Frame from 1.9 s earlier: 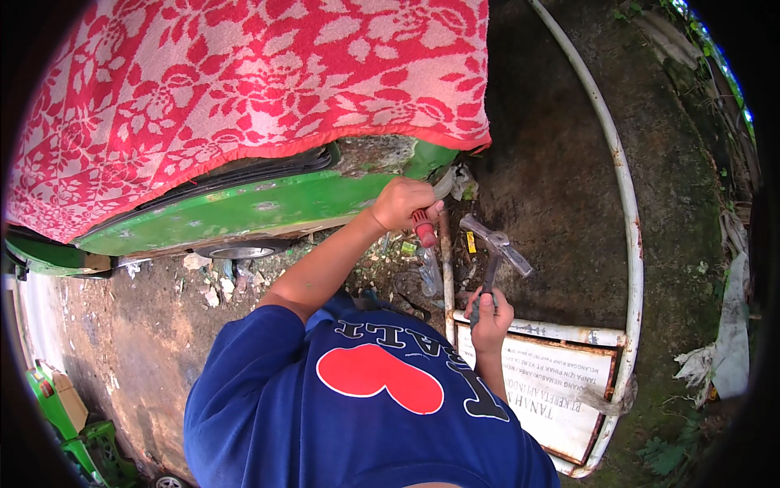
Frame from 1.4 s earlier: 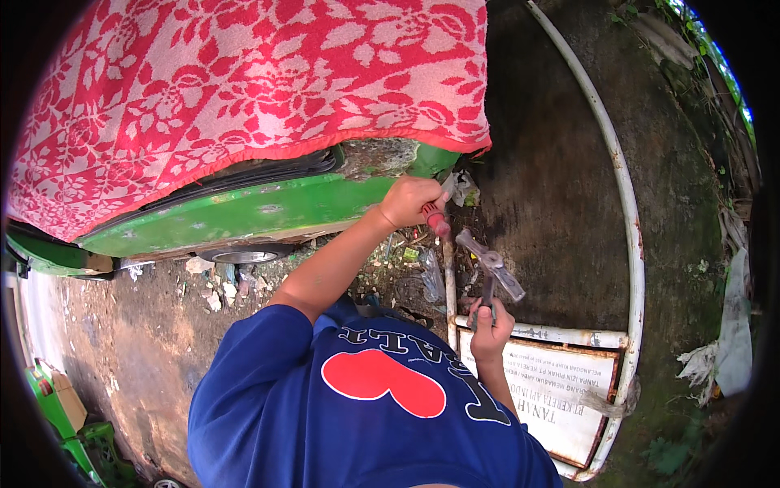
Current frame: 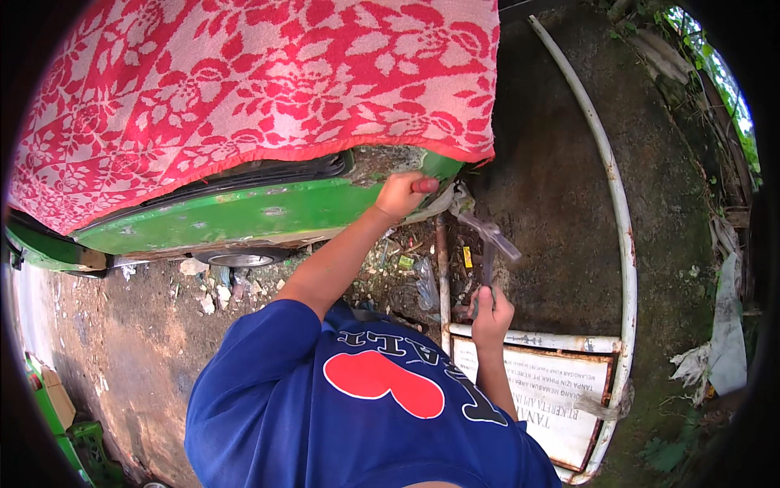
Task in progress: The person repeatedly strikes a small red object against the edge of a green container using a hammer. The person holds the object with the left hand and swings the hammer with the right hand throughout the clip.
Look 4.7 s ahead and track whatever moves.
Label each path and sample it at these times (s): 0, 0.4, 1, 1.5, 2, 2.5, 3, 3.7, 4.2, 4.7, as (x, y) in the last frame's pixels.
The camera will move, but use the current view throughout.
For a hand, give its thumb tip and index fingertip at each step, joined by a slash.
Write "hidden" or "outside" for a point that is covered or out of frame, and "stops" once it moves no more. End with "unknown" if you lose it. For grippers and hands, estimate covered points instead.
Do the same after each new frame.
red-handled screwdriver: (419, 185) (426, 226) (418, 229) (418, 225) (427, 213) (420, 230) (420, 225) (435, 207) (419, 231) (397, 242)
metal hammer with dark handle: (490, 251) (511, 262) (501, 269) (494, 265) (489, 290) (514, 267) (501, 263) (467, 269) (474, 280) (455, 278)
left hand: (442, 191)/(430, 196) (441, 212)/(421, 214) (437, 213)/(416, 212) (435, 209)/(415, 209) (441, 195)/(422, 196) (435, 213)/(416, 214) (436, 207)/(416, 208) (445, 196)/(430, 198) (434, 215)/(417, 215) (417, 223)/(403, 224)
right hand: (484, 287)/(476, 297) (498, 292)/(484, 295) (491, 299)/(476, 302) (487, 295)/(473, 301) (477, 305)/(471, 298) (502, 297)/(485, 299) (490, 294)/(476, 298) (476, 303)/(470, 300) (462, 309)/(467, 304) (446, 304)/(451, 295)

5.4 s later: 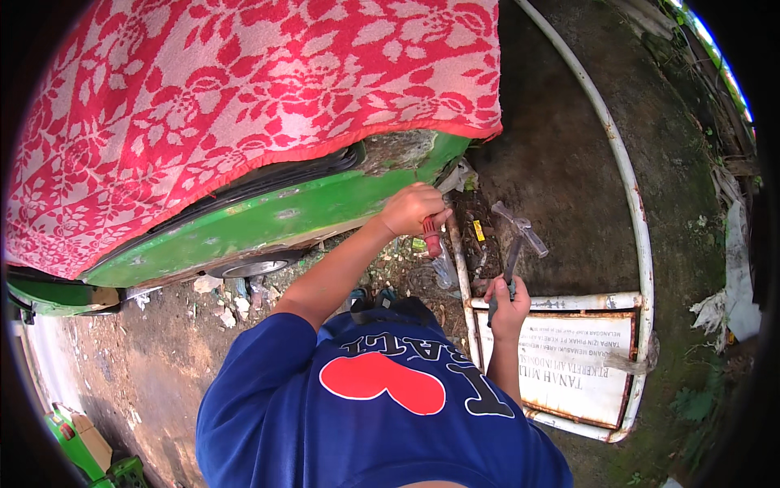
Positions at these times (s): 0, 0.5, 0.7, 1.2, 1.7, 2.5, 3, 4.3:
red-handled screwdriver: (430, 231) (427, 223) (428, 219) (430, 204) (418, 218) (417, 212) (418, 218) (429, 204)
metal hammer with dark handle: (516, 245) (521, 248) (519, 241) (503, 231) (483, 254) (489, 245) (489, 236) (500, 262)
left hand: (449, 212)/(428, 212) (446, 206)/(424, 207) (447, 202)/(425, 204) (448, 183)/(427, 189) (435, 197)/(418, 202) (439, 192)/(418, 196) (439, 197)/(419, 201) (446, 183)/(427, 190)
right hand: (499, 279)/(495, 278) (502, 284)/(498, 283) (506, 277)/(502, 280) (499, 274)/(497, 261) (481, 292)/(488, 270) (483, 286)/(485, 272) (486, 277)/(485, 264) (486, 289)/(492, 270)

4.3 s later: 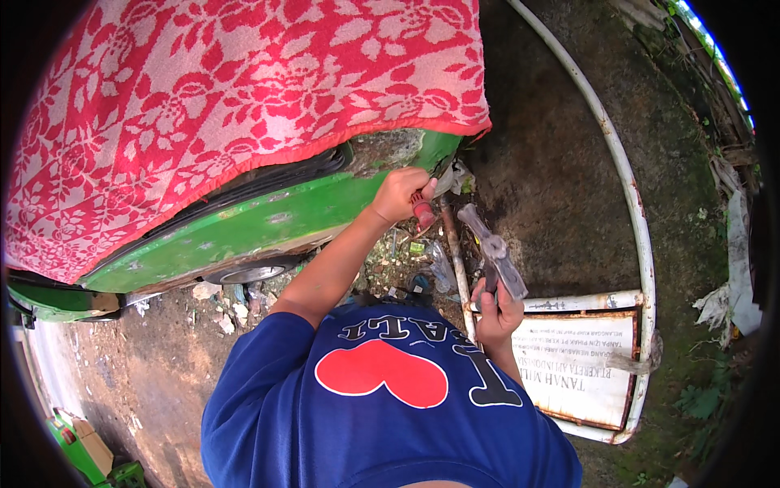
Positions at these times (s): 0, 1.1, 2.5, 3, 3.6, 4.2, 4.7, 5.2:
red-handled screwdriver: (419, 205) (409, 219) (418, 216) (420, 214) (434, 187) (433, 209) (437, 199) (449, 201)
metal hammer with dark handle: (492, 262) (481, 241) (477, 250) (477, 244) (477, 237) (500, 243) (485, 248) (506, 240)
left hand: (435, 183)/(416, 191) (426, 195)/(407, 201) (436, 192)/(417, 197) (438, 191)/(418, 194) (449, 172)/(428, 179) (447, 188)/(426, 192) (450, 181)/(429, 185) (453, 197)/(446, 191)

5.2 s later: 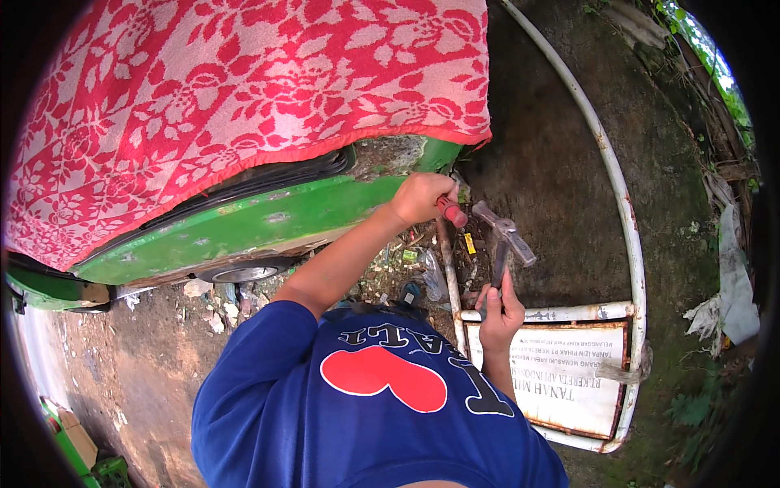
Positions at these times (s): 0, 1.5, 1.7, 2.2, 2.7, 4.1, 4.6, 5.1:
red-handled screwdriver: (447, 207) (437, 208) (444, 212) (441, 212) (442, 200) (437, 214) (439, 202) (434, 216)
metal hammer with dark handle: (502, 246) (512, 260) (477, 245) (505, 254) (515, 253) (496, 248) (471, 254) (514, 252)
left hand: (451, 204)/(444, 197) (444, 198)/(437, 194) (451, 193)/(434, 197) (450, 193)/(433, 196) (450, 189)/(436, 191) (444, 204)/(434, 201) (450, 191)/(432, 194) (444, 202)/(428, 203)

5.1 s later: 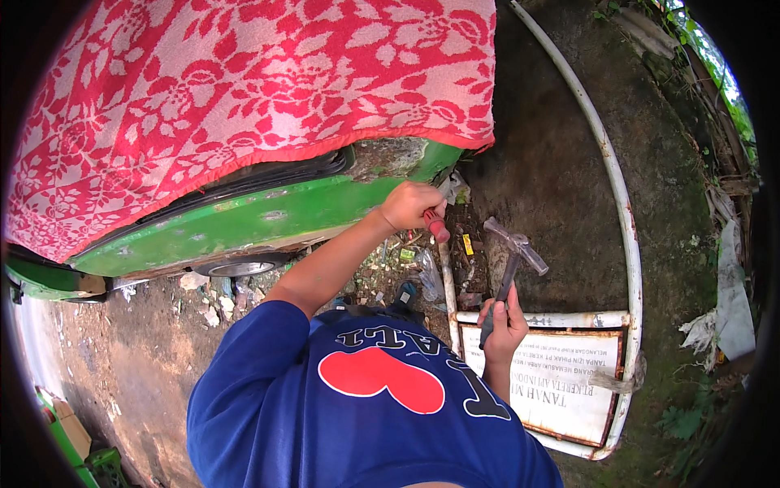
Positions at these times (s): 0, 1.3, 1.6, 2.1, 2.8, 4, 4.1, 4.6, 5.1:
red-handled screwdriver: (433, 221) (442, 209) (448, 203) (443, 222) (443, 215) (449, 215) (449, 214) (454, 208) (454, 195)
metal hammer with dark handle: (512, 261) (514, 294) (504, 258) (514, 253) (516, 259) (514, 253) (513, 252) (484, 251) (494, 248)
left hand: (444, 208)/(427, 208) (454, 199)/(437, 200) (458, 192)/(441, 192) (451, 209)/(439, 209) (452, 204)/(439, 204) (457, 204)/(443, 203) (457, 203)/(443, 202) (456, 203)/(452, 198) (455, 194)/(449, 190)
right hand: (497, 303)/(504, 278) (482, 314)/(490, 293) (489, 296)/(499, 271) (501, 295)/(507, 270) (503, 300)/(510, 275) (501, 295)/(508, 271) (502, 294)/(508, 270) (488, 298)/(496, 272) (492, 291)/(499, 266)

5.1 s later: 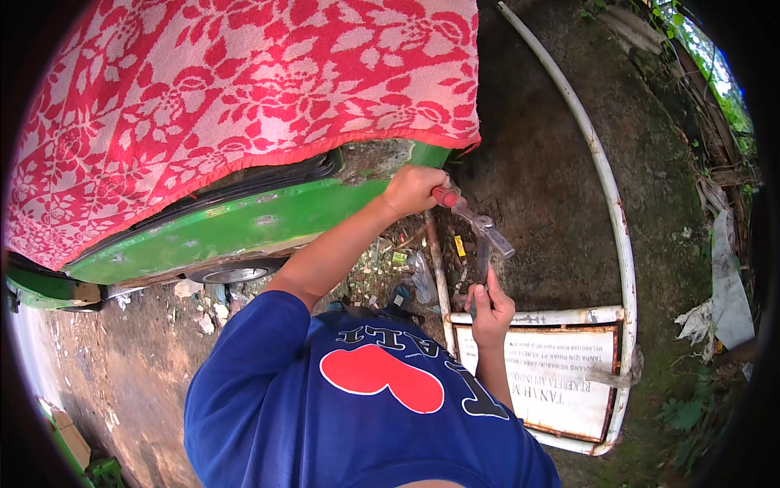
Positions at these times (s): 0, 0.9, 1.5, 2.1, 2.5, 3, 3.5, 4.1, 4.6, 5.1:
red-handled screwdriver: (441, 194) (438, 209) (444, 188) (435, 213) (433, 212) (443, 205) (421, 224) (408, 228) stops
metal hammer with dark handle: (483, 245) (499, 248) (489, 237) (507, 243) (501, 243) (492, 250) (500, 252) (484, 246) (485, 224) (480, 220)
left hand: (443, 193)/(436, 190) (447, 196)/(430, 199) (442, 190)/(437, 185) (444, 200)/(427, 201) (440, 202)/(429, 201) (446, 202)/(438, 195) (429, 214)/(415, 213) (421, 208)/(406, 212) (421, 198)/(407, 204) (422, 200)/(407, 205)
right hand: (482, 288)/(488, 262) (490, 290)/(495, 265) (487, 286)/(496, 261) (493, 287)/(501, 259) (490, 286)/(497, 259) (491, 295)/(500, 270) (489, 293)/(494, 269) (480, 286)/(484, 265) (488, 262)/(488, 242) (484, 258)/(483, 237)

